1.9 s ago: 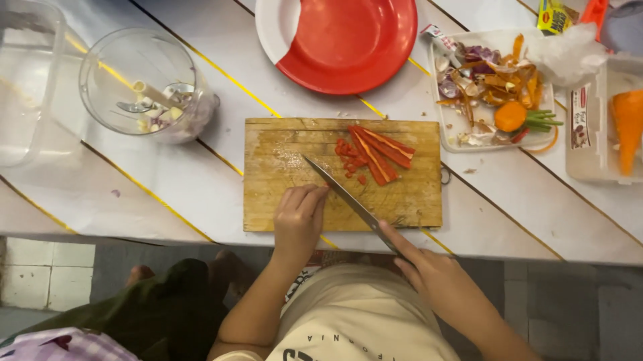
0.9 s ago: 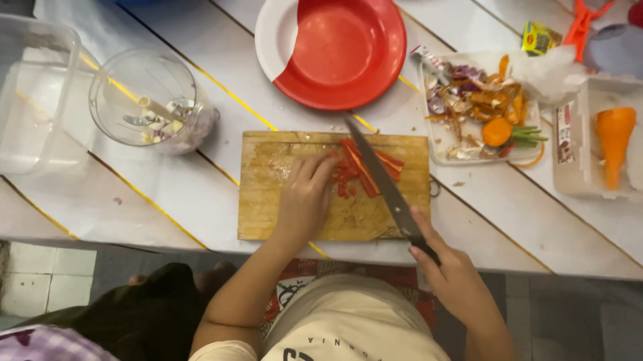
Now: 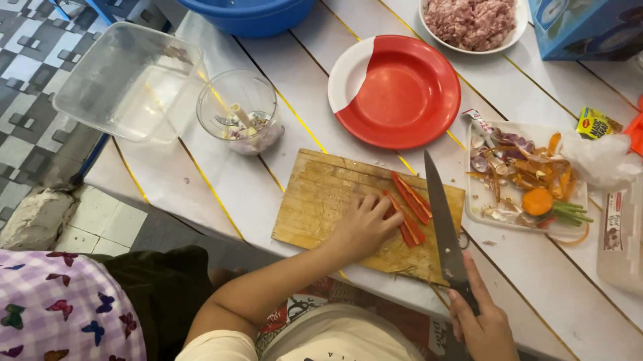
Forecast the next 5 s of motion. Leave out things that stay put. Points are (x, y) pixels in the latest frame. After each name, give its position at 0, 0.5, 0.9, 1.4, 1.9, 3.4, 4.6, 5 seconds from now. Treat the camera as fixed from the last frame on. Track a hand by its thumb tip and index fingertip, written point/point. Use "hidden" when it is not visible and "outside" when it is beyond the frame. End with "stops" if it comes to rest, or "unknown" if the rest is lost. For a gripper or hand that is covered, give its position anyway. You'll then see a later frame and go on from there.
kitchen knife with black handle: (447, 241) (449, 242) (454, 246) (452, 244) (451, 243) (469, 243) (380, 241) (378, 238)
handful of diced red pepper: (341, 172) (299, 130) (261, 92) (258, 123) stops
red pepper piece: (406, 224) (406, 224) (406, 224) (406, 224) (406, 224) (409, 225) (357, 219) (359, 219)
left hand: (395, 228)/(395, 214) (381, 208)/(381, 209) (257, 76)/(258, 97) (265, 77)/(257, 74) (361, 203)/(359, 193) (407, 210)/(427, 205) (358, 238)/(365, 232) (358, 237)/(362, 230)
right hand: (454, 293)/(467, 251) (456, 298)/(473, 256) (458, 303)/(476, 259) (457, 302)/(474, 259) (455, 304)/(471, 260) (465, 308)/(486, 269) (400, 307)/(399, 268) (397, 302)/(396, 262)

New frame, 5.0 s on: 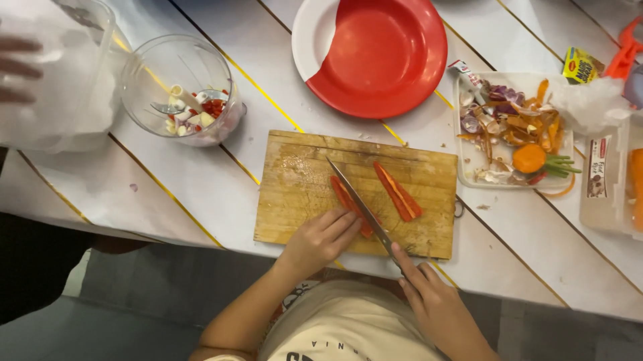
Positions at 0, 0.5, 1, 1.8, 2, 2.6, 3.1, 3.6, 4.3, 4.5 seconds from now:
kitchen knife with black handle: (372, 220) (367, 213) (391, 247) (376, 228) (400, 253) (370, 234) (359, 217) (383, 244) (342, 201) (352, 211)
red pepper piece: (349, 203) (349, 200) (348, 201) (350, 209) (346, 207) (342, 209) (340, 206) (344, 206) (339, 205) (328, 206)
narrow red pepper strip: hidden hidden (361, 197) (353, 189) (356, 191) (357, 182) stops
left hand: (355, 229)/(359, 221) (346, 223)/(356, 213) (354, 215)/(356, 211) (346, 221)/(355, 218) (348, 225)/(353, 217) (341, 232)/(348, 219) (337, 227)/(347, 216) (348, 226)/(354, 216) (352, 232)/(359, 222) (334, 221)/(340, 210)
right hand: (401, 284)/(395, 243) (401, 277)/(389, 238) (425, 314)/(415, 267) (412, 294)/(397, 253) (441, 324)/(427, 274) (401, 300)/(394, 259) (393, 281)/(378, 236) (425, 309)/(401, 265) (388, 256)/(360, 218) (399, 269)/(373, 228)

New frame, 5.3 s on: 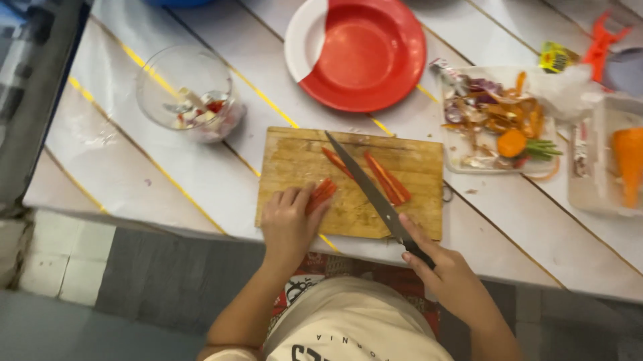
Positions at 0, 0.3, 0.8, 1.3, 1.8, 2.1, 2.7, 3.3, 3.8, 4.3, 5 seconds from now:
kitchen knife with black handle: (381, 205) (369, 207) (344, 197) (353, 204) (350, 214) (329, 193) (354, 222) (359, 228) (360, 222) (323, 192) (353, 223)
left hand: (329, 200)/(315, 186) (326, 196)/(321, 186) (327, 196)/(319, 193) (325, 194)/(318, 193) (321, 196)/(317, 199) (318, 199)/(318, 200) (315, 203)/(315, 198) (317, 201)/(314, 202) (318, 204)/(315, 196) (316, 202)/(319, 193) (312, 203)/(310, 197)
right hand: (407, 258)/(402, 214) (397, 262)/(387, 219) (381, 257)/(364, 217) (385, 258)/(370, 217) (382, 273)/(370, 231) (369, 249)/(350, 207) (388, 281)/(376, 237) (395, 280)/(378, 235) (394, 279)/(382, 237) (367, 248)/(347, 209) (391, 282)/(377, 237)

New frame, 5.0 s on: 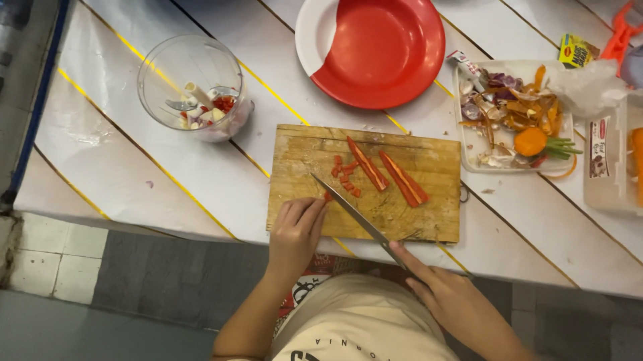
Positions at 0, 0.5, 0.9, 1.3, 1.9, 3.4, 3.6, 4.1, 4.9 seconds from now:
kitchen knife with black handle: (367, 226) (332, 198) (370, 216) (352, 211) (355, 212) (358, 211) (352, 215) (330, 192) (355, 216)
red pepper piece: (329, 196) (325, 196) (327, 196) (324, 191) (338, 183) (336, 181) (339, 179) (339, 174) (341, 174)
left hand: (325, 207)/(324, 201) (322, 205)/(325, 199) (317, 206)/(324, 198) (321, 204)/(322, 202) (328, 197)/(325, 190) (321, 198)/(315, 187) (320, 194)/(314, 191) (315, 193)/(314, 189) (319, 194)/(320, 189)
right hand: (407, 287)/(392, 241) (377, 256)/(357, 214) (402, 275)/(389, 230) (386, 270)/(368, 226) (390, 268)/(375, 224) (391, 267)/(379, 223) (390, 272)/(376, 230) (375, 248)/(353, 210) (391, 276)/(379, 232)

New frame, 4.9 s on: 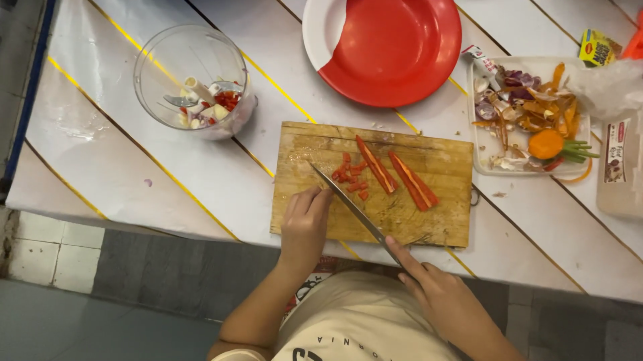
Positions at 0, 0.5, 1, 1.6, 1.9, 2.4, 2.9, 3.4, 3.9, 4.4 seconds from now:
kitchen knife with black handle: (364, 220) (360, 217) (372, 214) (430, 210) (428, 218) stops
narrow red pepper strip: (376, 164) (376, 164) (376, 164) (376, 164) (370, 180) (384, 214) stops
left hand: (327, 197)/(329, 192) (327, 193)/(328, 197) (335, 191)/(337, 192) (371, 193)/(372, 172) (374, 207)/(369, 187) (363, 203)/(358, 202) (353, 212)/(355, 206) (347, 232)/(349, 211) (359, 249)/(345, 212) (342, 232)/(333, 239)
right hand: (400, 283)/(389, 237) (399, 281)/(385, 236) (404, 272)/(394, 224) (446, 264)/(449, 217) (442, 270)/(443, 223) (440, 272)/(446, 225) (445, 268)/(451, 220) (446, 273)/(451, 225) stops

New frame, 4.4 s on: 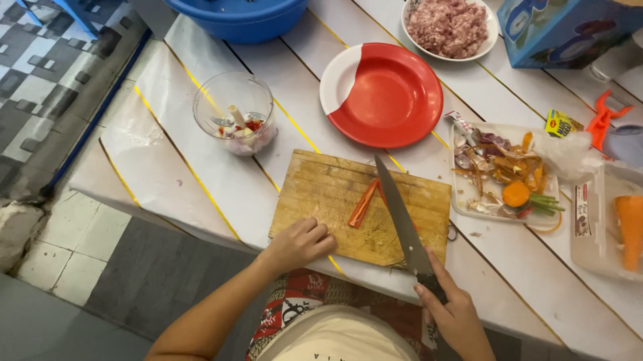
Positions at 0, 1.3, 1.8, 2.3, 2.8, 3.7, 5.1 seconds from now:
kitchen knife with black handle: (408, 236) (416, 241) (419, 243) (426, 241) (433, 243) (384, 233) (361, 229)
narrow red pepper strip: (363, 205) (363, 205) (363, 205) (363, 205) (384, 187) (347, 205) (346, 197)
left hand: (334, 237)/(325, 242) (263, 82)/(244, 96) (294, 227)/(295, 218) (266, 169)/(267, 166) (366, 219)/(375, 212) (338, 211)/(340, 210) (342, 212)/(345, 208)
right hand: (420, 287)/(427, 247) (426, 292)/(433, 258) (428, 296)/(435, 262) (432, 293)/(441, 259) (440, 296)/(448, 264) (396, 283)/(400, 246) (381, 288)/(377, 252)

